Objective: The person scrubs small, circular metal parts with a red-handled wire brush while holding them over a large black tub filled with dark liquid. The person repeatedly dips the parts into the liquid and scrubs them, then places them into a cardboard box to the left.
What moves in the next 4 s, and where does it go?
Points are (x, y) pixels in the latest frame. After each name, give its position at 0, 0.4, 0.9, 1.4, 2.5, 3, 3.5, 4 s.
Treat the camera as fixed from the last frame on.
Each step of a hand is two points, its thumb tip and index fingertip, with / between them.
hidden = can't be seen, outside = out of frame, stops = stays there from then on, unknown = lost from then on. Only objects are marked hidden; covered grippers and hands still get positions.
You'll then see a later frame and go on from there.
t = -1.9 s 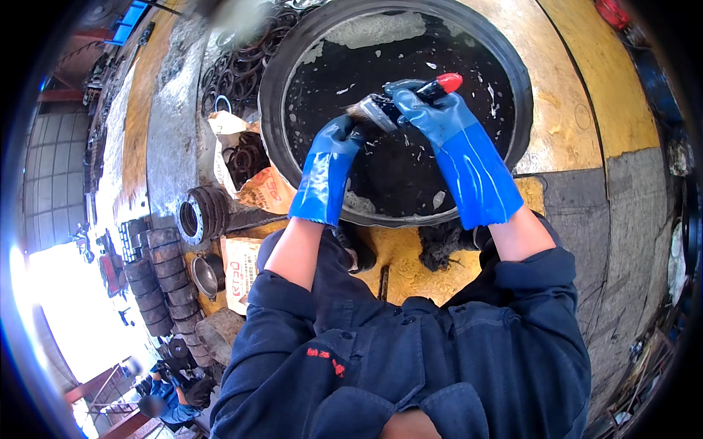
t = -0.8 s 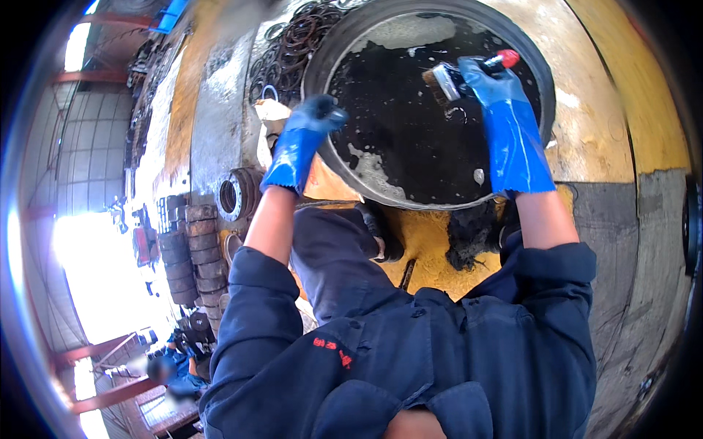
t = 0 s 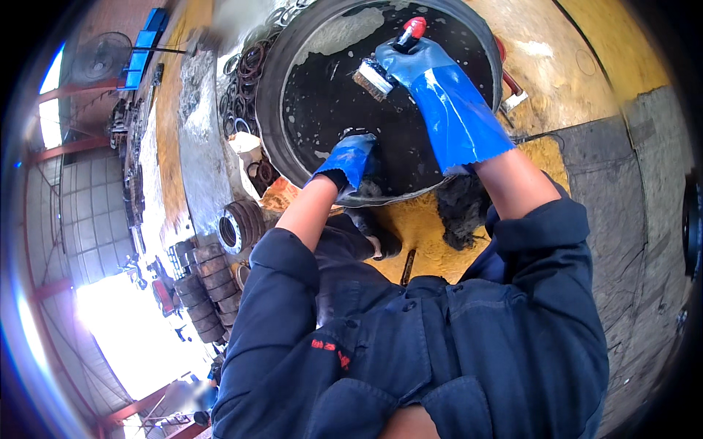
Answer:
red-tipped brush: (391, 59) (383, 65) (380, 70) (397, 83) (369, 108) (404, 97) (398, 99) (385, 125)
dark metal ring: hidden hidden hidden (352, 141) (346, 132) (346, 124) (336, 108) (356, 132)
left hand: (369, 158)/(371, 150) (371, 148)/(370, 144) (345, 176)/(355, 164) (342, 139)/(345, 138) (337, 121)/(350, 117) (330, 126)/(339, 122) (323, 114)/(330, 109) (339, 119)/(354, 122)
right hand: (382, 61)/(388, 62) (374, 60)/(382, 62) (370, 62)/(378, 64) (384, 81)/(394, 85) (358, 108)/(362, 112) (387, 95)/(393, 93) (381, 98)/(389, 99) (383, 128)/(383, 123)

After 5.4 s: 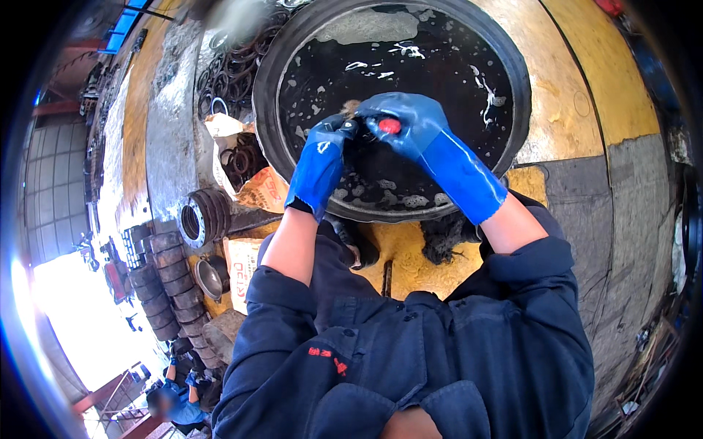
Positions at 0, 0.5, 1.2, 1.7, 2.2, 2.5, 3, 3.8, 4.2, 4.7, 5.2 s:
red-tipped brush: (373, 119) (416, 115) (406, 111) (407, 111) (414, 111) (379, 110) (391, 91) (384, 114) (395, 104) (418, 81) (421, 70)
dark metal ring: (357, 133) (352, 114) (362, 110) (375, 102) (375, 130) (364, 127) (364, 117) (357, 111) (356, 112) (277, 105) hidden
left hand: (356, 123)/(365, 123) (344, 114)/(351, 113) (355, 111)/(356, 106) (364, 113)/(365, 99) (362, 127)/(369, 123) (354, 128)/(361, 121) (348, 116)/(353, 111) (351, 113)/(354, 109) (357, 116)/(356, 109) (286, 129)/(284, 114) (313, 129)/(296, 112)
right hand: (376, 119)/(368, 105) (405, 109)/(411, 113) (397, 100)/(403, 110) (387, 117)/(396, 118) (409, 113)/(416, 105) (381, 109)/(373, 95) (386, 94)/(387, 83) (378, 113)/(389, 111) (388, 105)/(393, 93) (411, 75)/(413, 72) (413, 69)/(418, 67)

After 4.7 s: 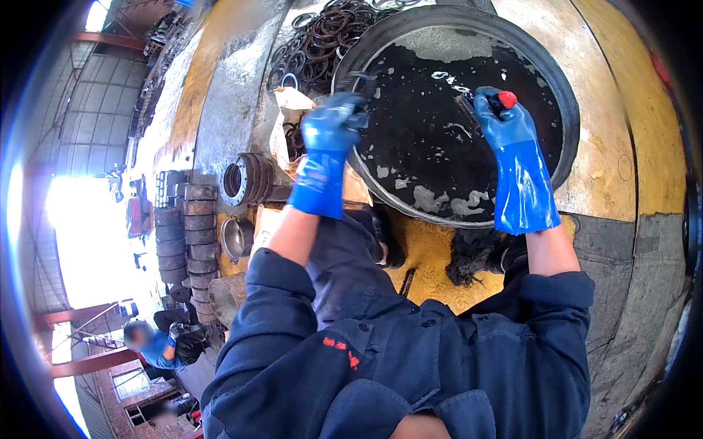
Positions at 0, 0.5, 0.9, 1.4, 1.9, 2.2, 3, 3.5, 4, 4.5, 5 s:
red-tipped brush: (484, 104) (489, 95) (488, 98) (477, 94) (479, 110) (439, 130) (445, 128) (466, 133) (462, 137) (466, 120) (462, 119)
reddish-brown metal ring: hidden hidden hidden hidden (419, 150) (426, 150) (429, 141) (428, 121) (439, 130) (424, 135) (427, 129)
left hand: (359, 115)/(361, 101) (381, 123)/(369, 104) (418, 159)/(417, 147) (423, 173)/(415, 164) (413, 150)/(411, 148) (419, 149)/(425, 144) (424, 136)/(426, 135) (420, 124)/(419, 118) (430, 129)/(434, 114) (420, 131)/(426, 130) (422, 125)/(428, 126)
right hand: (479, 97)/(481, 95) (483, 92)/(487, 92) (481, 92)/(486, 95) (473, 93)/(479, 93) (467, 103)/(470, 108) (435, 126)/(435, 124) (438, 129)/(439, 115) (461, 128)/(466, 138) (454, 144)/(458, 139) (457, 126)/(460, 117) (454, 117)/(456, 112)

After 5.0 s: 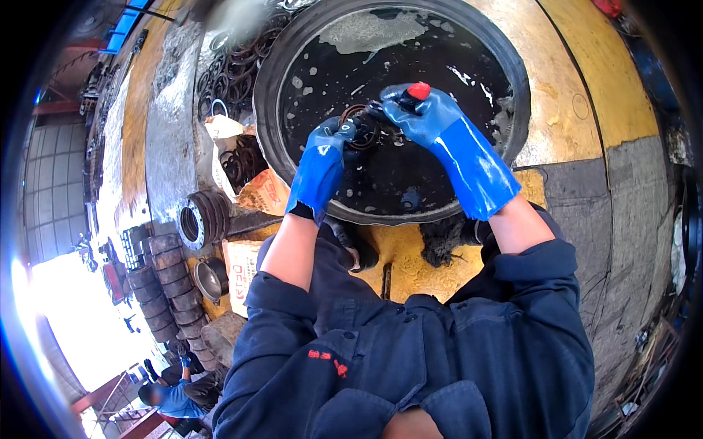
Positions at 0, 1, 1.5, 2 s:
red-tipped brush: (395, 105) (391, 116) (409, 113) (389, 141)
right hand: (385, 106)/(387, 100) (377, 123)/(387, 116) (392, 111)/(402, 117) (394, 131)/(393, 127)

